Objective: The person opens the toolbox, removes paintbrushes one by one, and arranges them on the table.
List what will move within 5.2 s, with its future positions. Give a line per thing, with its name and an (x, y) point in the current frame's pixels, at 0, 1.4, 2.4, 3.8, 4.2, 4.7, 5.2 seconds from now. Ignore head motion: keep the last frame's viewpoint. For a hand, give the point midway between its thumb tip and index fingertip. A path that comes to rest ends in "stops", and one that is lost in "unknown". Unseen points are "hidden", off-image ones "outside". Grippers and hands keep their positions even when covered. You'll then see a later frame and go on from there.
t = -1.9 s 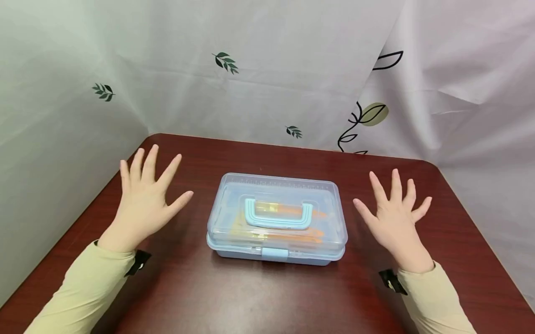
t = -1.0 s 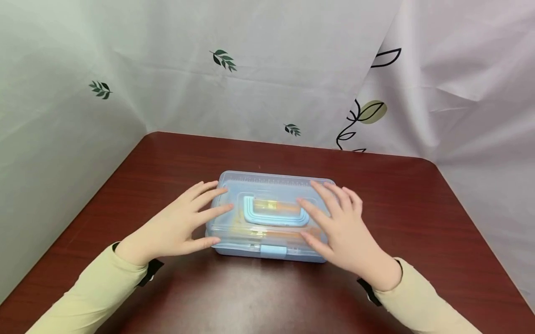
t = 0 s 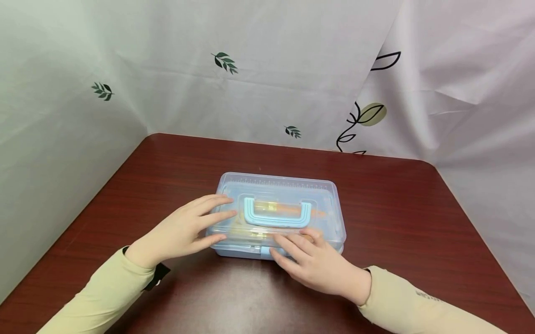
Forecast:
right hand: (274, 258) (269, 260) (268, 256) (271, 258) (269, 271) (265, 286) (264, 285)

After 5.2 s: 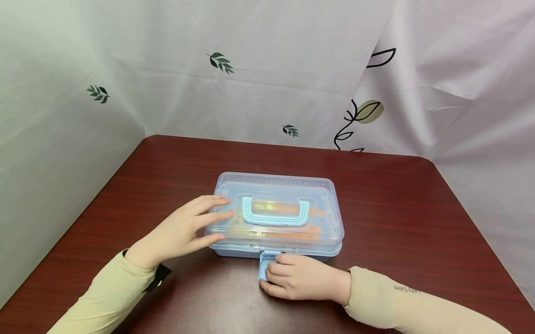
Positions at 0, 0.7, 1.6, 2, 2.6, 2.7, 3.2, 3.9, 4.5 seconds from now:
right hand: (263, 285) (266, 276) (281, 258) (306, 238) (321, 234) (322, 234) (322, 232) (322, 230) (326, 235)

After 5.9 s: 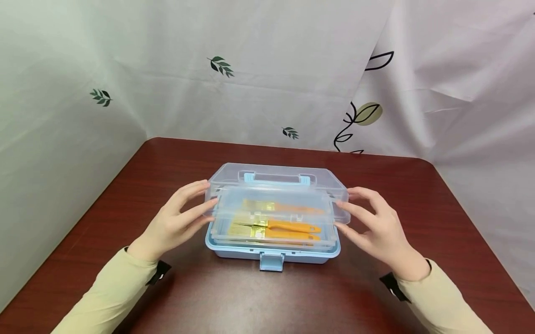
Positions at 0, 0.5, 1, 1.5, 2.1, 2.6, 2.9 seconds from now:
blue plastic toolbox with clear lid: (274, 216) (274, 215) (275, 211) (274, 208) (274, 203) (274, 203) hidden
left hand: (208, 212) (209, 192) (212, 175) (213, 160) (217, 142) (212, 143) unknown
right hand: (335, 216) (336, 199) (336, 182) (335, 166) (334, 149) (333, 145) unknown

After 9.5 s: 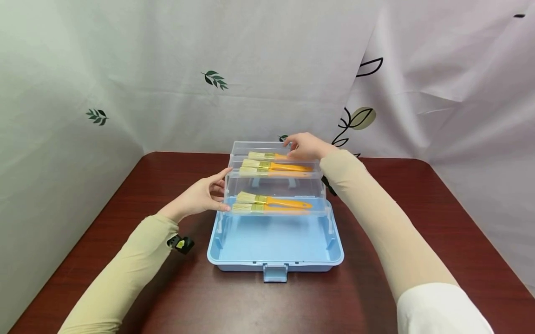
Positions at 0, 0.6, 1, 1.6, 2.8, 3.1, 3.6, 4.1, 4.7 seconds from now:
paintbrush with orange handle: (281, 156) (281, 155) (282, 154) (282, 153) (281, 129) (287, 121) (297, 125) (308, 143) (320, 159)
right hand: (282, 150) (282, 152) (281, 152) (282, 151) (278, 129) (283, 121) (294, 122) (304, 138) (318, 154)

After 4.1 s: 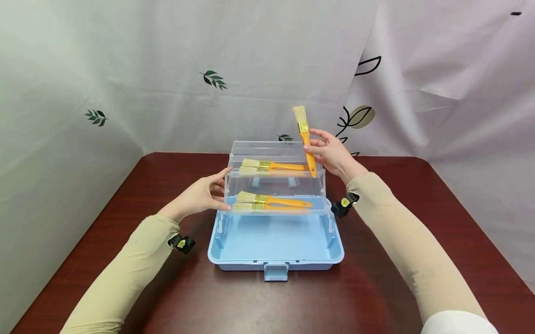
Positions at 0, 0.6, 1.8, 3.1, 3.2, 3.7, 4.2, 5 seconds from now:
paintbrush with orange handle: (307, 142) (319, 158) (351, 191) (348, 203) stops
right hand: (303, 137) (317, 153) (349, 186) (344, 201) (344, 201) (346, 202) (349, 197) (348, 188)

